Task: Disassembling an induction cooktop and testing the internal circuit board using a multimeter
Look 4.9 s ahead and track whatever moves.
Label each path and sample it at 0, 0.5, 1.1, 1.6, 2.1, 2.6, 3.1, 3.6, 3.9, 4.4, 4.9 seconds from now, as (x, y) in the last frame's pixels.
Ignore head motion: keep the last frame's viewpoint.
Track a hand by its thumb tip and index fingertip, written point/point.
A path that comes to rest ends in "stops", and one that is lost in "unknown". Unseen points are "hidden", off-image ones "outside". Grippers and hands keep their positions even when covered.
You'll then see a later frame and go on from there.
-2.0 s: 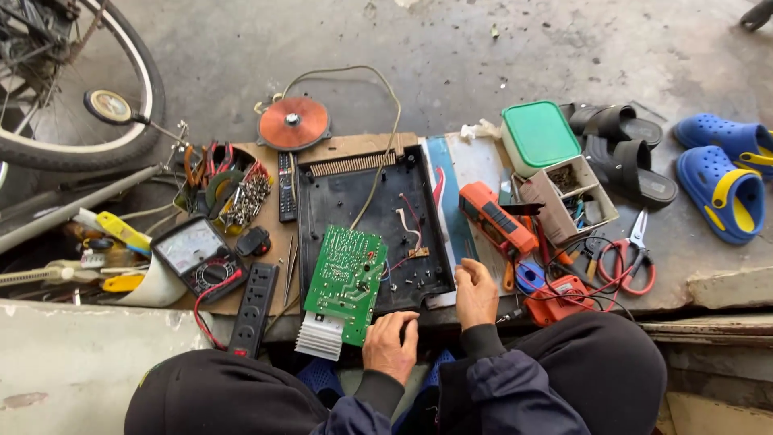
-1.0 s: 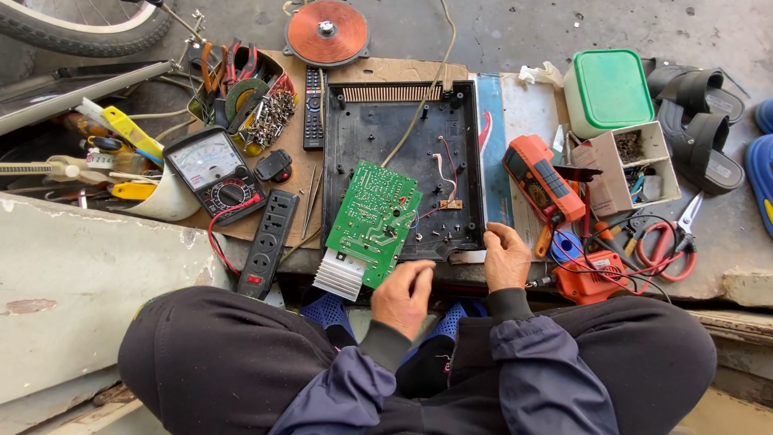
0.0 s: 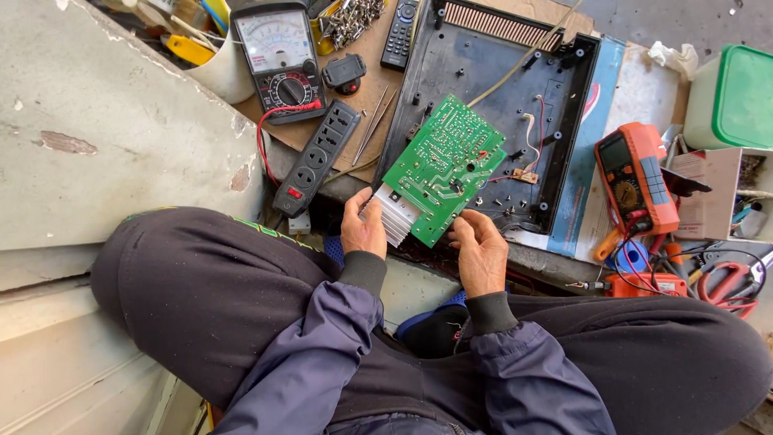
green circuit board with heatsink: (440, 172) (443, 168) (442, 168) (442, 169) (444, 168) (446, 168) (445, 174) (449, 183) (452, 190) (448, 201) (448, 201)
left hand: (379, 200)/(372, 188) (380, 196)/(376, 187) (384, 196)/(379, 186) (383, 196)/(377, 187) (385, 196)/(380, 186) (395, 198)/(383, 187) (404, 202)/(382, 191) (398, 208)/(378, 194) (391, 202)/(378, 191) (364, 178)/(340, 153) (344, 231)/(347, 219)
right hand: (459, 223)/(460, 212) (455, 219)/(461, 208) (458, 218)/(463, 208) (458, 217)/(462, 206) (458, 218)/(464, 208) (458, 218)/(465, 209) (459, 219)/(468, 210) (464, 233)/(469, 221) (494, 235)/(485, 233) (671, 184)/(680, 150) (579, 130)/(588, 107)

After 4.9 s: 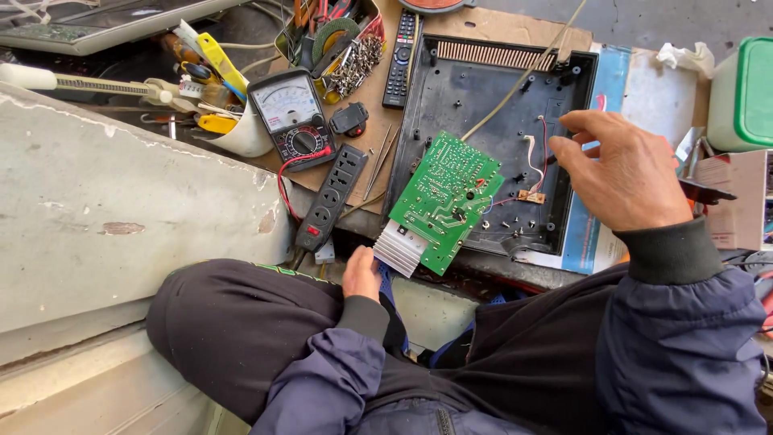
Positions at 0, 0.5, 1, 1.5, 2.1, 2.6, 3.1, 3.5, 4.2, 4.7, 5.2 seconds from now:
green circuit board with heatsink: (441, 205) (435, 200) (438, 204) (439, 207) (487, 219) (505, 221) (514, 220) (514, 219) (480, 198) (519, 174) (524, 180)
left hand: (366, 253)/(368, 242) (367, 247)/(376, 237) (368, 249)/(375, 238) (381, 238)/(381, 239) (454, 290)/(435, 267) (462, 299)/(445, 273) (463, 297)/(449, 276) (463, 297)/(448, 277) (439, 271)/(420, 249) (469, 257)/(449, 236) (466, 248)/(453, 231)
right hand: (559, 144)/(567, 121) (543, 159)/(550, 142) (544, 168)/(552, 149) (477, 167)/(488, 143) (565, 161)/(543, 164) (582, 168)/(550, 167) (591, 161)/(557, 162) (586, 164)/(556, 162) (560, 134)/(536, 137) (615, 94)/(593, 100) (593, 112)/(585, 118)

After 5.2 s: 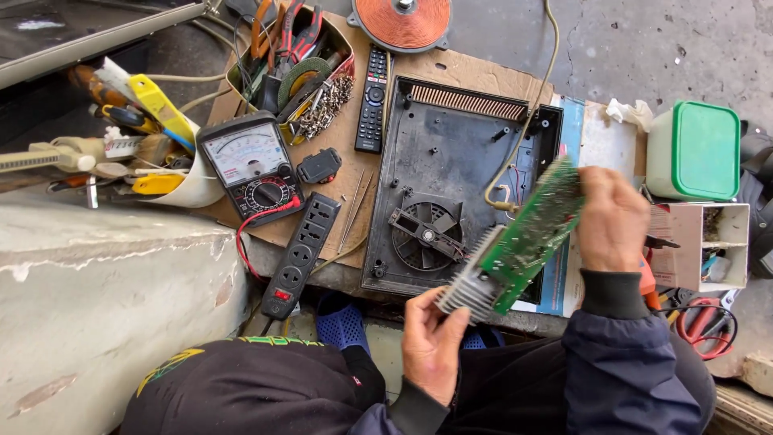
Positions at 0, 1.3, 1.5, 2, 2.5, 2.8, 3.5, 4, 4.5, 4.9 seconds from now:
green circuit board with heatsink: (522, 244) (434, 252) (434, 252) (434, 252) (434, 252) (434, 252) (434, 252) (434, 252) (434, 252) (446, 241)
left hand: (464, 317)/(446, 293) (413, 188)/(410, 172) (412, 186)/(410, 173) (412, 185)/(409, 174) (411, 187)/(408, 176) (410, 192)/(407, 175) (400, 196)/(397, 191) (421, 171)/(424, 157) (430, 280)/(399, 209) (437, 294)/(425, 217)
right hand: (590, 174)/(577, 173) (476, 222)/(485, 208) (476, 224)/(482, 210) (479, 224)/(484, 213) (478, 225)/(483, 212) (479, 224)/(484, 210) (482, 232)/(488, 218) (570, 230)/(572, 216) (679, 263)/(717, 218) (680, 271)/(696, 240)

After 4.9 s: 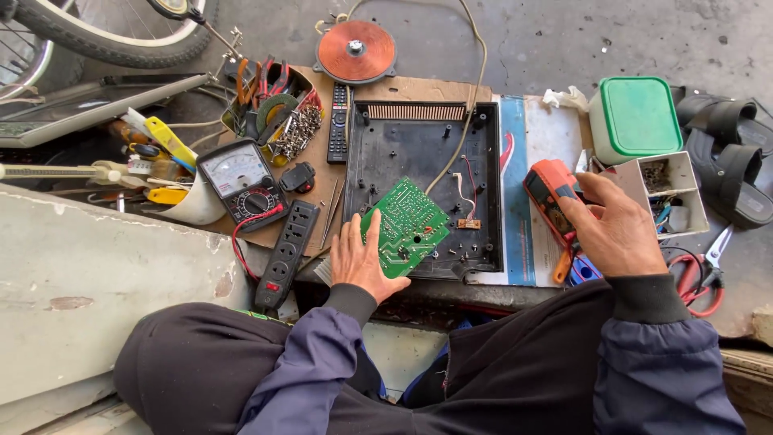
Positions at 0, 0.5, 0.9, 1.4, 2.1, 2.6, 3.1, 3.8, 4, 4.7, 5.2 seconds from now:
green circuit board with heatsink: (399, 230) (404, 209) (380, 169) (401, 200) (402, 202) (401, 200) (403, 197) (404, 197) (404, 197) (395, 203) (395, 203)
left hand: (403, 281)/(373, 210) (414, 248)/(375, 176) (406, 198)/(354, 150) (422, 238)/(382, 176) (427, 239)/(379, 183) (424, 238)/(377, 187) (426, 236)/(378, 187) (426, 235)/(378, 185) (427, 234)/(378, 186) (432, 248)/(407, 213) (423, 251)/(408, 213)
right hand: (567, 203)/(583, 178) (567, 205)/(578, 183) (555, 206)/(567, 183) (551, 207)/(562, 186) (548, 214)/(560, 195) (551, 221)/(556, 206) (549, 225)/(555, 213) (551, 228)/(557, 211) (551, 230)/(557, 212) stops

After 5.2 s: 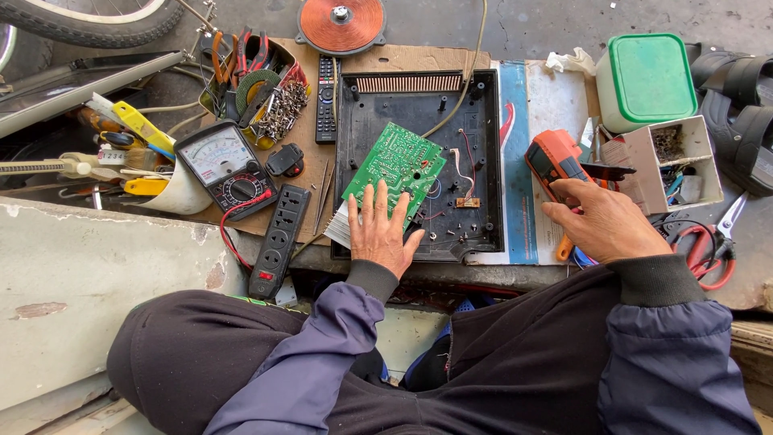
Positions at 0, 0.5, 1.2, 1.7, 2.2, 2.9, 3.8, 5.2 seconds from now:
orange digital multimeter: (557, 163) (557, 163) (557, 163) (557, 163) (557, 163) (557, 163) (557, 163) (604, 208)
left hand: (419, 232)/(402, 193) (419, 234)/(404, 196) (424, 234)/(411, 197) (417, 235)/(413, 199) (416, 236)/(414, 198) (420, 300)/(403, 325) (451, 290)/(443, 298) (611, 237)/(601, 187)
right hand: (550, 211)/(555, 193) (551, 210)/(557, 193) (549, 208)/(556, 190) (551, 208)/(558, 189) (551, 209)/(557, 190) (556, 211)/(560, 191) (669, 179)/(661, 200) (658, 260)/(653, 225)

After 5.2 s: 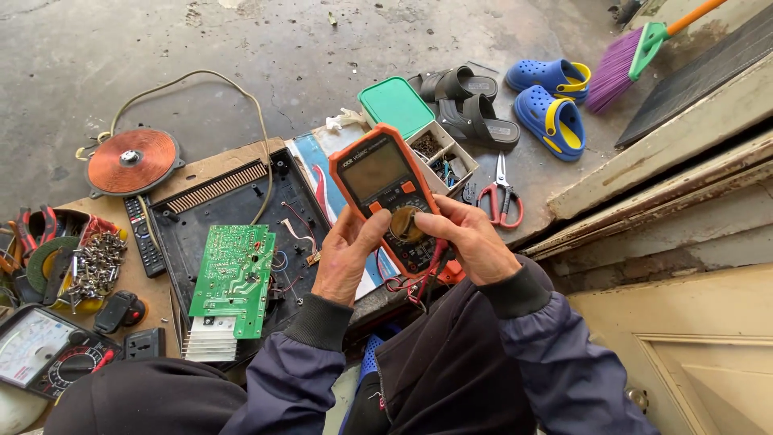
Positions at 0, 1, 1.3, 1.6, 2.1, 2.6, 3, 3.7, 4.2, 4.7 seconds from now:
orange digital multimeter: (390, 203) (363, 219) (373, 231) (370, 261) (360, 276) (368, 277) (365, 280) (359, 283) stops
left hand: (389, 219)/(374, 191) (365, 220)/(358, 221) (349, 224)/(327, 221) (341, 256)/(310, 216) (350, 251)/(326, 241) (321, 251)/(322, 244) (330, 257)/(322, 250) (343, 251)/(321, 256) (352, 259)/(323, 253) (340, 250)/(323, 253)
right hand: (420, 219)/(411, 198) (385, 210)/(380, 222) (401, 228)/(392, 230) (397, 251)/(390, 249) (385, 267)/(378, 261) (394, 264)/(386, 263) (388, 270)/(381, 266) (378, 279)/(372, 273) stops

